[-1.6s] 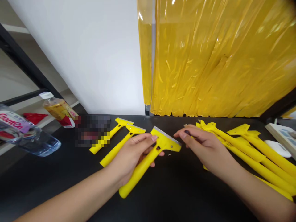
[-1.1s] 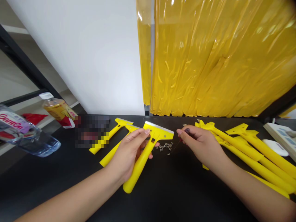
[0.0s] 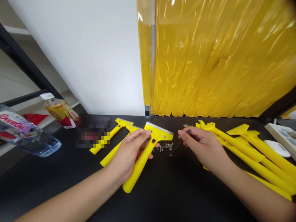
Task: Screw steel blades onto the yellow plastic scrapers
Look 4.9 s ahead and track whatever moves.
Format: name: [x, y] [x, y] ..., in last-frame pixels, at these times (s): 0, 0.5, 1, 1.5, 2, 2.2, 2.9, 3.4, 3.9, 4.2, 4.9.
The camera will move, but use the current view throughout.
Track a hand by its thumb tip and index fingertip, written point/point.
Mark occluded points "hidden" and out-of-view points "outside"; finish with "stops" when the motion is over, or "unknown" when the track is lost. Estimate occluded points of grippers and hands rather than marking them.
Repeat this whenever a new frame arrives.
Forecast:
yellow scraper with fitted blade: [144, 157] [147, 168] [151, 172] [151, 172] [151, 171] [150, 171] [146, 160] stops
small red-handled screwdriver: [185, 136] [195, 139] [190, 144] [190, 146] [190, 149] [191, 150] [180, 151] [177, 146] [178, 149] [177, 146] [174, 147]
small silver screw: [171, 155] [166, 142] [162, 143] [162, 144] [162, 146] [163, 147] hidden hidden hidden hidden hidden
left hand: [152, 132]/[151, 135] [157, 140]/[158, 145] [160, 143]/[164, 148] [161, 143]/[165, 149] [160, 142]/[163, 150] [161, 143]/[163, 151] [157, 137]/[159, 141] stops
right hand: [179, 131]/[181, 141] [197, 137]/[192, 138] [190, 145]/[187, 143] [193, 145]/[187, 146] [192, 149]/[187, 152] [191, 150]/[187, 154] [186, 162]/[178, 160] [188, 159]/[177, 154] [185, 156]/[178, 152] [185, 152]/[180, 152] [185, 159]/[178, 153]

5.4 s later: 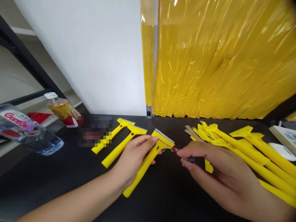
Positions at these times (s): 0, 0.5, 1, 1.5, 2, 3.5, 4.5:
small red-handled screwdriver: [177, 150] [178, 148] [177, 150] [178, 152] [178, 147] [177, 146] [177, 144]
right hand: [188, 162]/[181, 157] [188, 158]/[182, 152] [188, 161]/[184, 154] [188, 163]/[183, 162] [189, 157]/[182, 156] [190, 156]/[180, 152] [186, 150]/[179, 145]

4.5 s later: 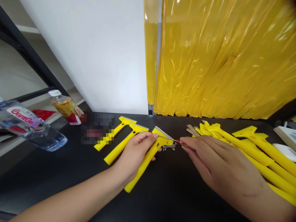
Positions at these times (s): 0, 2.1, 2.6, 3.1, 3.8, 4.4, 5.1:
yellow scraper with fitted blade: [148, 158] [137, 143] [137, 141] [136, 143] stops
small red-handled screwdriver: [179, 142] hidden [244, 165] [224, 159] [202, 136] [204, 134] [207, 133]
yellow plastic scraper body: [275, 189] [275, 189] [237, 174] hidden [157, 176] [156, 172] [158, 173]
left hand: [159, 134]/[159, 140] [149, 135]/[146, 118] [148, 134]/[147, 121] [171, 153]/[175, 139] [167, 143]/[167, 152] [171, 149]/[169, 157] [173, 150]/[170, 161]

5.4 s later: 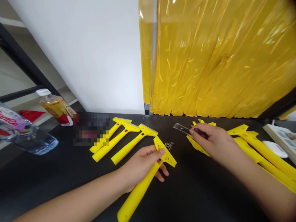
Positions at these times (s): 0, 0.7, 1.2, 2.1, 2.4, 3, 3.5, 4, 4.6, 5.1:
small red-handled screwdriver: [199, 132] [180, 156] [180, 157] [180, 159] [181, 158] [182, 162] [181, 160] [181, 161] [194, 144] [202, 143]
yellow plastic scraper body: [149, 176] [149, 177] [149, 181] [149, 183] [150, 182] [150, 185] [148, 182] [150, 181] [148, 178] [147, 181]
steel scraper blade: [184, 129] [167, 151] [170, 159] [169, 159] [171, 157] [171, 161] [167, 157] [167, 157] [167, 154] [167, 155]
left hand: [168, 149]/[169, 159] [168, 149]/[172, 156] [173, 158]/[172, 170] [171, 154]/[166, 158] [172, 155]/[171, 159] [173, 158]/[169, 164] [170, 155]/[167, 161] [169, 154]/[167, 162] [168, 152]/[166, 158] [167, 153]/[165, 159]
right hand: [192, 133]/[194, 138] [176, 158]/[170, 154] [172, 161]/[172, 162] [168, 162]/[170, 166] [170, 161]/[175, 169] [169, 165]/[171, 171] [169, 163]/[174, 170] [170, 164]/[175, 172] [185, 146]/[185, 148] [196, 146]/[201, 148]

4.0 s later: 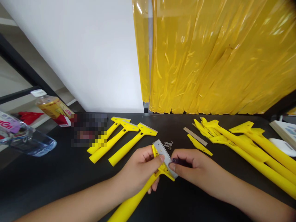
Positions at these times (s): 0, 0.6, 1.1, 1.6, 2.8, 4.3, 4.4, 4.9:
small red-handled screwdriver: [180, 162] [194, 144] [203, 142] [204, 143] [205, 144] [198, 139] [198, 139] [177, 163]
yellow plastic clamp plate: [199, 146] [199, 146] [199, 146] [196, 144] [196, 148] [193, 137] [193, 137] [162, 163]
right hand: [168, 166]/[175, 174] [185, 146]/[186, 148] [197, 145]/[203, 147] [197, 146]/[202, 146] [200, 148]/[199, 145] [196, 140]/[196, 140] [196, 138]/[197, 139] [175, 162]/[175, 167]

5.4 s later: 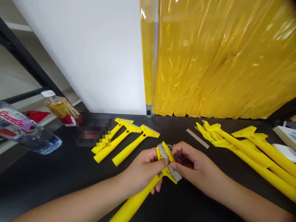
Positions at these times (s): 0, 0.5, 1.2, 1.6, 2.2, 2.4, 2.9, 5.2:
small red-handled screwdriver: [182, 159] [190, 157] [190, 156] [189, 162] [187, 163] [183, 162] [184, 164] [181, 168]
yellow plastic scraper body: [148, 189] [147, 184] [144, 178] [147, 185] [148, 185] [149, 186] [149, 186] [155, 191]
steel scraper blade: [171, 165] [168, 157] [164, 152] [169, 160] [170, 162] [168, 161] [167, 160] [171, 158]
yellow plastic clamp plate: [169, 154] [178, 162] [177, 152] [172, 153] [170, 155] [169, 155] [167, 155] [169, 166]
left hand: [172, 160]/[171, 164] [168, 155]/[168, 159] [165, 150]/[164, 154] [169, 157]/[169, 160] [168, 157]/[170, 160] [167, 155]/[168, 162] [169, 154]/[170, 159] [112, 125]/[106, 115]
right hand: [171, 164]/[173, 160] [177, 157]/[174, 156] [182, 160]/[186, 162] [174, 165]/[178, 169] [174, 163]/[170, 152] [171, 164]/[167, 154] [173, 162]/[165, 153] [168, 172]/[174, 183]

